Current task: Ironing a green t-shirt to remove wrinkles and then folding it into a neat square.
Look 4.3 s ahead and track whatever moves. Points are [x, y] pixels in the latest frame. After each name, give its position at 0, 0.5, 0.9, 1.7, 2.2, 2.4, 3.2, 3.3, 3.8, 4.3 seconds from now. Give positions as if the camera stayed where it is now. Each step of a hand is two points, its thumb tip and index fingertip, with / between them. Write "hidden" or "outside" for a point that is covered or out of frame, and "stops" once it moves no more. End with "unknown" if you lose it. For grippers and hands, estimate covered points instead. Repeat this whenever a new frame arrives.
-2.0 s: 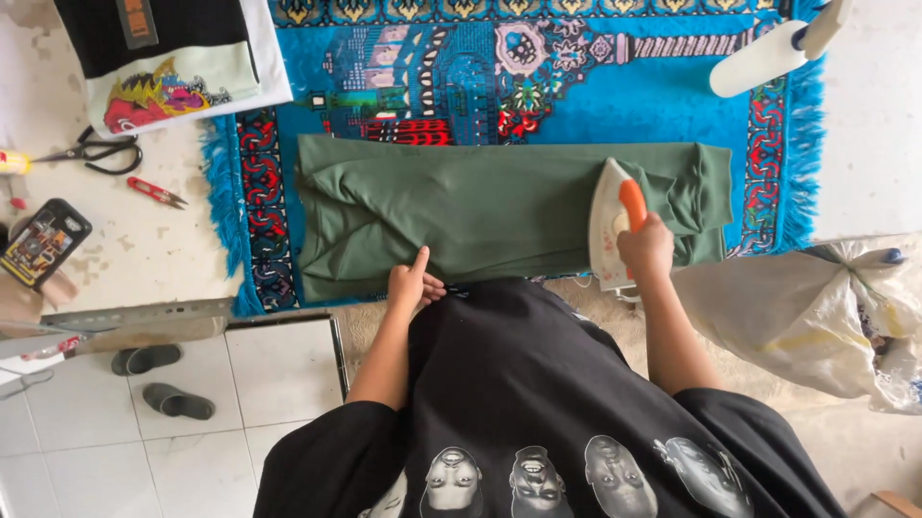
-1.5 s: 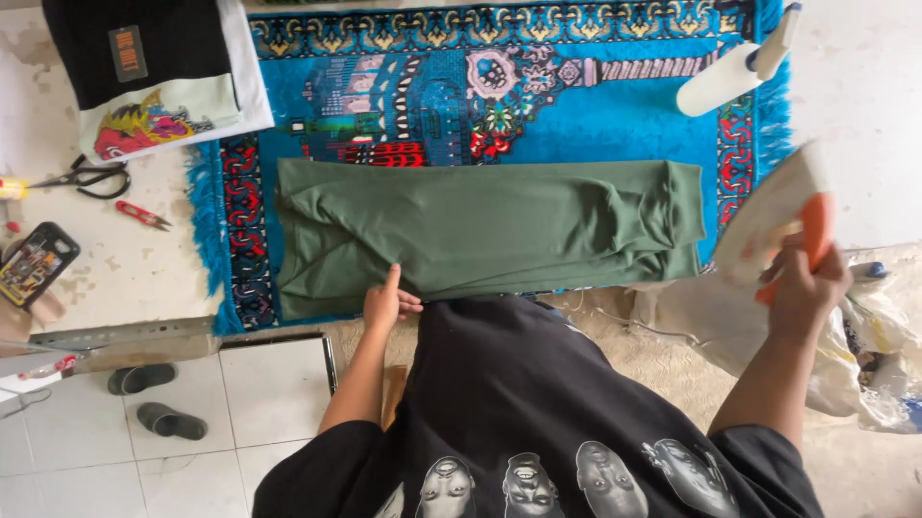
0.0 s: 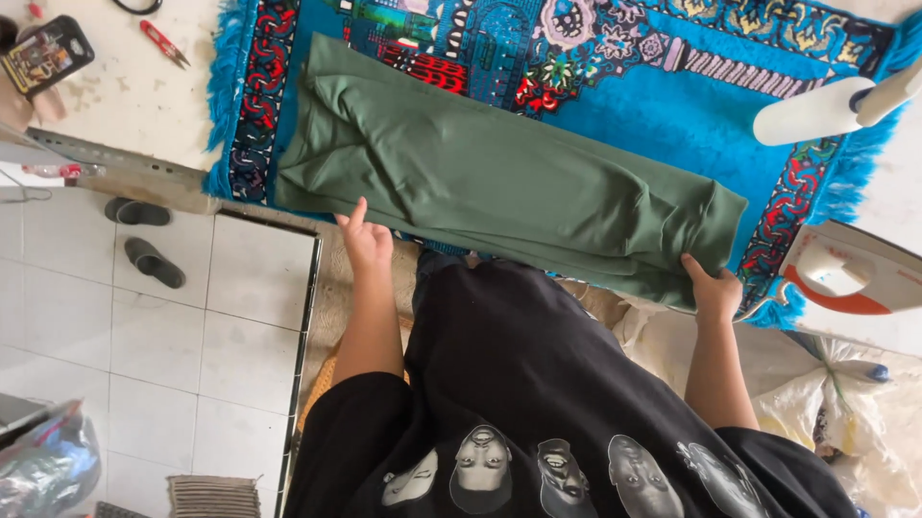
green t-shirt: [504, 176] [489, 173] [495, 178] [507, 173] [494, 172] [495, 167] [464, 158] [456, 155] stops
left hand: [361, 203]/[337, 207] [300, 181]/[283, 179] [298, 185]/[285, 174] [489, 217]/[496, 212] [349, 107]/[340, 103] [338, 70]/[340, 92] [333, 100]/[312, 77] [347, 84]/[327, 48] [369, 89]/[344, 46] [403, 140]/[391, 100]
right hand: [681, 257]/[704, 272] [689, 255]/[704, 255] [704, 269]/[719, 264] [696, 255]/[718, 242] [697, 277]/[751, 278] [642, 272]/[682, 248] [617, 270]/[665, 248] [618, 270]/[664, 249] [616, 270]/[663, 247] [702, 265]/[723, 254]

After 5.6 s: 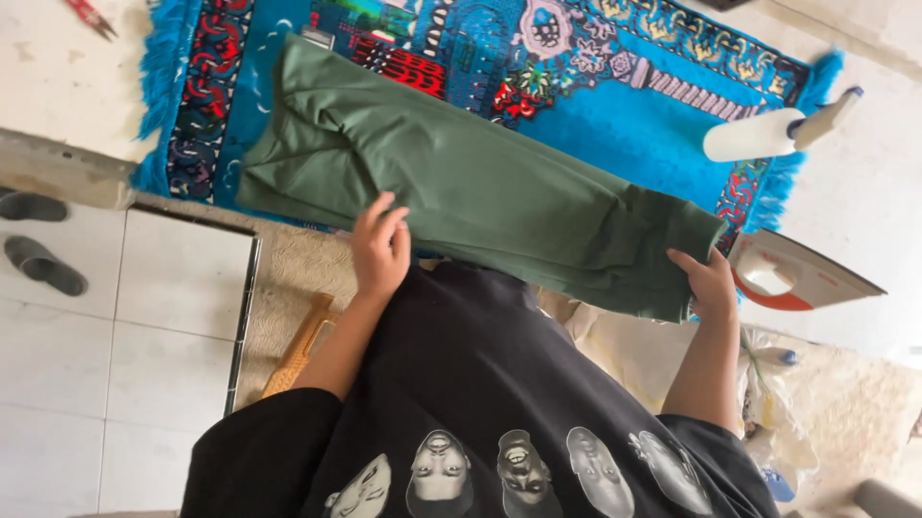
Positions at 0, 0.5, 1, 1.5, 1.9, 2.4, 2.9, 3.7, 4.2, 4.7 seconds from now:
green t-shirt: [478, 187] [411, 170] [393, 155] [396, 157] [392, 155] [477, 178] [443, 174] stops
left hand: [400, 222]/[408, 211] [492, 192]/[496, 181] [365, 163]/[375, 149] [355, 145]/[348, 129] [402, 161]/[393, 135] [666, 257]/[671, 216] [512, 202]/[498, 183] [527, 238]/[533, 188] [546, 204]/[549, 161] [579, 184]/[582, 152]
right hand: [662, 249]/[678, 242] [480, 239]/[485, 204] [497, 225]/[518, 191] [475, 213]/[499, 181] [509, 225]/[525, 192] [605, 283]/[613, 255] [618, 268]/[632, 247] [543, 208]/[571, 174] [572, 193]/[591, 164] [588, 252]/[600, 249]

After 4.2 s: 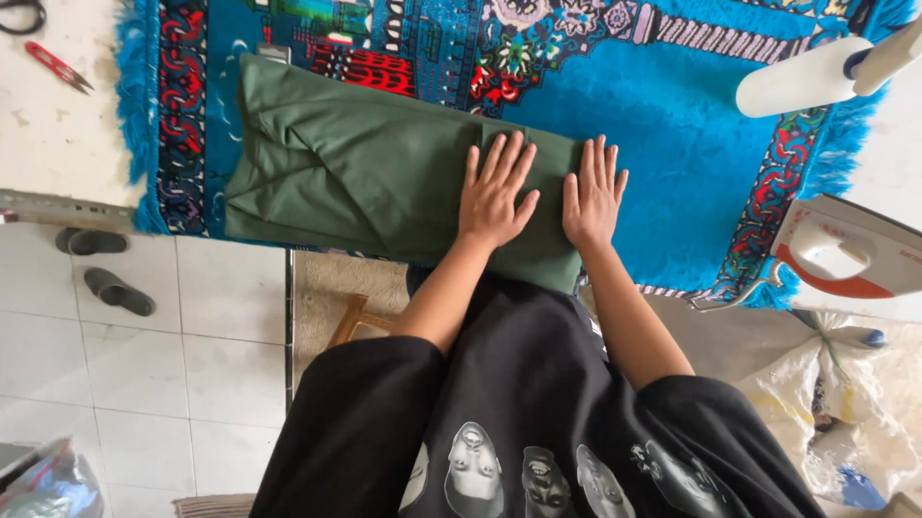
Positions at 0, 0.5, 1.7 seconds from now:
green t-shirt: [413, 170] [413, 170] [444, 161]
left hand: [537, 194]/[533, 146] [573, 166]/[572, 130] [570, 182]/[553, 136]
right hand: [569, 176]/[589, 140] [595, 240]/[610, 236] [580, 191]/[615, 151]

